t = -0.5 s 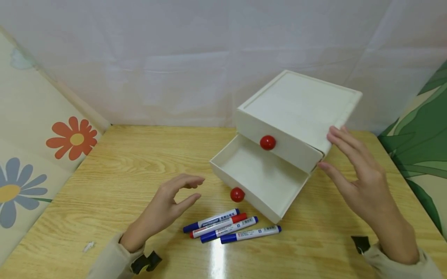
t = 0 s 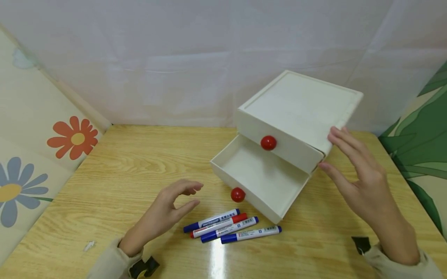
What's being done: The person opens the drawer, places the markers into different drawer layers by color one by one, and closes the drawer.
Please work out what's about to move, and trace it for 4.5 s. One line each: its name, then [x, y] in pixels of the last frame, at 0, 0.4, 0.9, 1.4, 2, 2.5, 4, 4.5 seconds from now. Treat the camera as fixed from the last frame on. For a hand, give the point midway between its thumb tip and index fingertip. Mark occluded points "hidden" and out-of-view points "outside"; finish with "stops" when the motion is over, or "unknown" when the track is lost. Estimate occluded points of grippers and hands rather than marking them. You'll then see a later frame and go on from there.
blue-capped whiteboard marker: [212, 220] [212, 220] [212, 220] [212, 220] [212, 220] [212, 220] [212, 212] [211, 208]
left hand: [203, 196] [202, 201] [201, 207] [204, 214] [205, 222] [205, 225] [202, 217] [200, 212]

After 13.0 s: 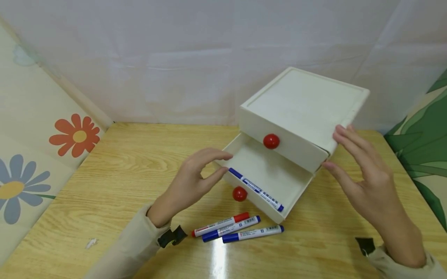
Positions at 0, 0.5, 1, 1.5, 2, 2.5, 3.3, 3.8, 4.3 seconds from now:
red-capped whiteboard marker: [221, 225] [221, 225] [221, 225] [221, 225] [221, 225] [221, 225] [221, 225] [219, 218] [216, 215]
left hand: [233, 165] [226, 174] [221, 185] [221, 199] [222, 213] [221, 220] [222, 234] [221, 238] [221, 240]

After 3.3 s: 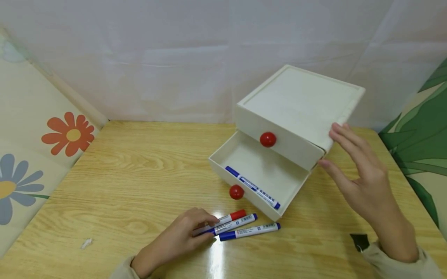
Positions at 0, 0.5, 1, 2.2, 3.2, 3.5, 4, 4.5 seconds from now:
blue-capped whiteboard marker: [228, 226] [229, 226] [229, 227] [230, 223] [227, 218] [225, 216] [224, 207] [230, 191]
red-capped whiteboard marker: [219, 222] [216, 217] [213, 214] stops
left hand: [220, 232] [219, 236] [218, 239] [219, 229] [211, 215] [210, 212] [206, 202] [211, 185]

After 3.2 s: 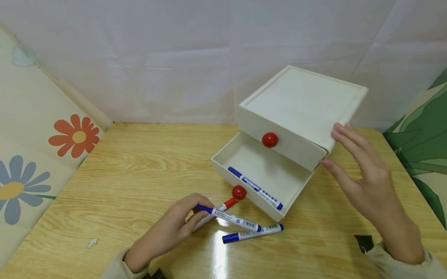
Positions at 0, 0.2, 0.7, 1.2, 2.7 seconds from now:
blue-capped whiteboard marker: [229, 218] [228, 216] [226, 207] [232, 192] [255, 175]
left hand: [214, 215] [212, 213] [209, 202] [214, 185] [242, 165]

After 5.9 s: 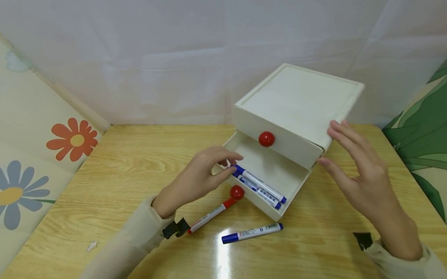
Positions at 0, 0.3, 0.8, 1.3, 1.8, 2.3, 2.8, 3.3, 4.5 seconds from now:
left hand: [242, 165] [240, 171] [234, 181] [232, 192] [235, 202] [236, 212] [239, 220] [243, 225] [245, 242]

